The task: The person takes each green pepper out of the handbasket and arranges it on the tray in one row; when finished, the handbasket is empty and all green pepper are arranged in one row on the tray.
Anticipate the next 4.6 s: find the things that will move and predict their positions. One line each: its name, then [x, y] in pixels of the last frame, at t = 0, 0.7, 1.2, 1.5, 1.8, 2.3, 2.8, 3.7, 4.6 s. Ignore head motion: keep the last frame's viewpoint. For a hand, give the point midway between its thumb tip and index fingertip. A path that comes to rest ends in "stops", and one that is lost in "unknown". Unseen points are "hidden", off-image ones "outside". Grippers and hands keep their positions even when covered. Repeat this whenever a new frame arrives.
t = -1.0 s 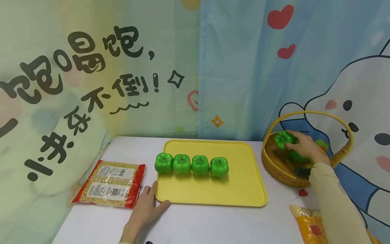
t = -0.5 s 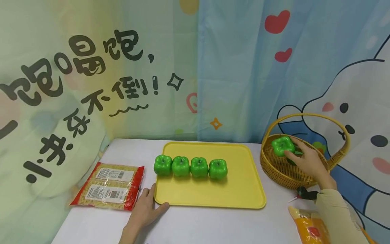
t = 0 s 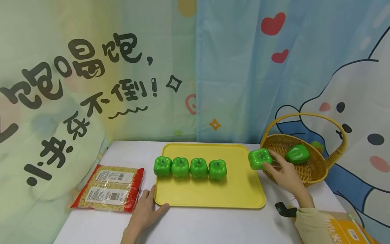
green bell pepper: [260, 159] [237, 172] stops
right hand: [268, 155] [245, 165] [245, 164] [249, 163] [263, 157] [287, 148] [302, 139] [298, 140] [295, 145]

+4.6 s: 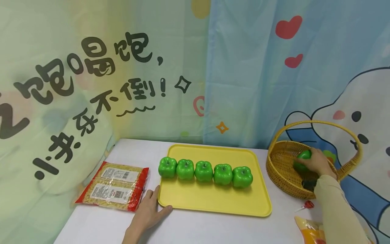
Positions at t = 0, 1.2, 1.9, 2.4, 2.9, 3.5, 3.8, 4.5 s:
green bell pepper: [304, 161] [288, 160] [269, 170] [265, 175] [262, 178] stops
right hand: [305, 153] [288, 156] [270, 168] [266, 173] [262, 178] stops

